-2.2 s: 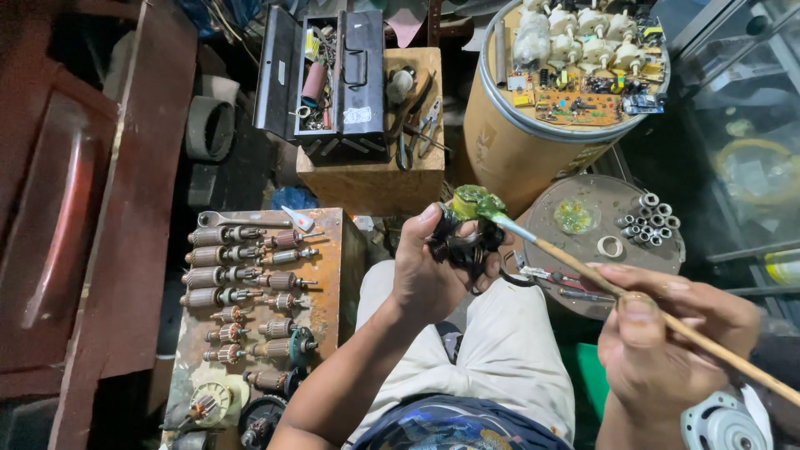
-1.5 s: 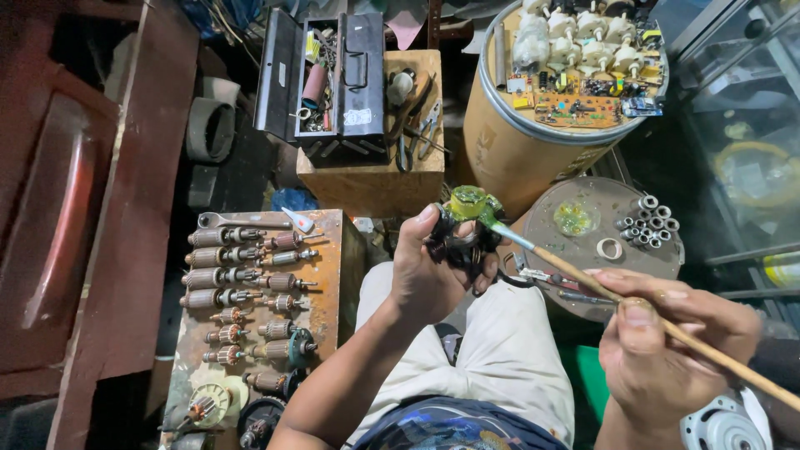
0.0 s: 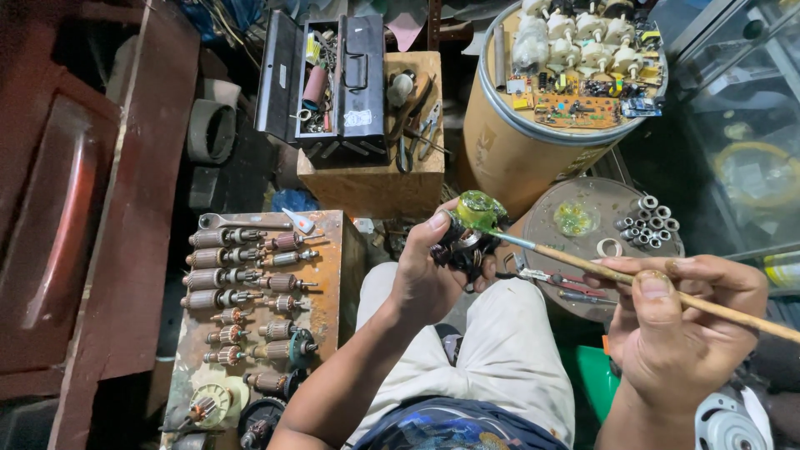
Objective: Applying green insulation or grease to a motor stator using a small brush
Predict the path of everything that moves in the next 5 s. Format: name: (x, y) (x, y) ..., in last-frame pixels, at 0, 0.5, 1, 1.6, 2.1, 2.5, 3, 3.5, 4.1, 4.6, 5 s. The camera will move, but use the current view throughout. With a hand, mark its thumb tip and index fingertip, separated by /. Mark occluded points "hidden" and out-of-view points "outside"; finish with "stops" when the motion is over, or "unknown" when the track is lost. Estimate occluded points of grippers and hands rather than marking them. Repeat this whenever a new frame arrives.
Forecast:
small black motor stator with yellow coil: (468, 236) (469, 234) (465, 232) (465, 227) (503, 248) (547, 257) (561, 245) (548, 234) (530, 216) (537, 221) (544, 224)
long wooden paintbrush: (638, 284) (663, 284) (639, 297) (675, 286) (693, 272) (633, 254) (634, 251) (615, 253) (658, 248) (634, 255) (618, 253)
left hand: (439, 220)/(472, 202) (433, 208)/(478, 225) (439, 216)/(466, 195) (427, 196)/(496, 212) (471, 216)/(502, 234) (508, 222)/(534, 240) (535, 212)/(538, 233) (573, 268)/(535, 212) (526, 211)/(547, 211) (543, 234)/(543, 214) (556, 230)/(554, 222)
right hand: (651, 283)/(697, 272) (687, 293)/(745, 285) (637, 293)/(682, 289) (736, 311)/(774, 288) (691, 280)/(715, 266) (615, 229)/(630, 212) (625, 227)/(639, 214) (600, 229)/(618, 218) (639, 221)/(646, 215) (605, 236)/(612, 230) (591, 241)/(594, 233)

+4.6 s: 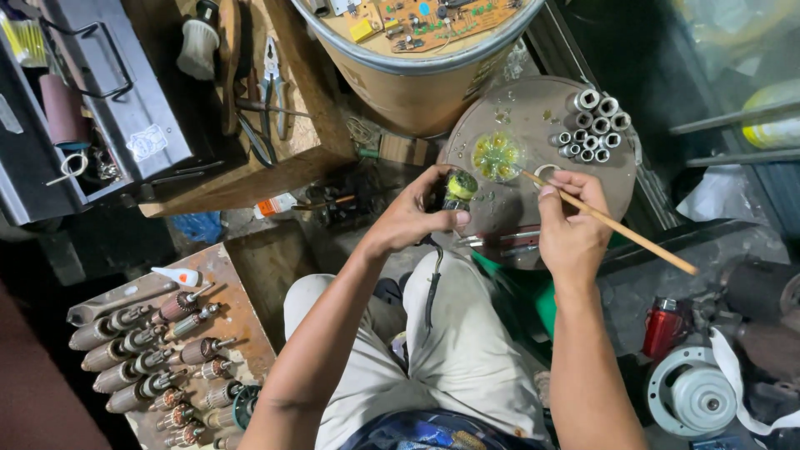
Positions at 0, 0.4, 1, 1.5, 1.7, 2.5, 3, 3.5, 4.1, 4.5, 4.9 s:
small black motor stator with yellow coil: (454, 196) (468, 182) (464, 182) (460, 181) (460, 182) (442, 193) (354, 302) (291, 405) (270, 430) stops
long wooden paintbrush: (590, 210) (570, 194) (576, 182) (601, 186) (599, 191) (636, 220) (601, 419) outside outside outside outside
left hand: (463, 220)/(462, 174) (482, 195)/(481, 168) (474, 191)/(474, 166) (474, 190)/(472, 168) (474, 191)/(471, 166) (457, 221)/(451, 162) (390, 328)/(309, 259) (344, 418)/(220, 371) (329, 438)/(191, 406) (327, 442)/(192, 396) (338, 445)/(200, 399)
right hand: (548, 188)/(557, 176) (534, 185)/(536, 171) (537, 177)/(539, 165) (556, 175)/(562, 166) (559, 178)/(569, 169) (626, 215)/(635, 194) (576, 413)/(630, 407) outside outside outside outside

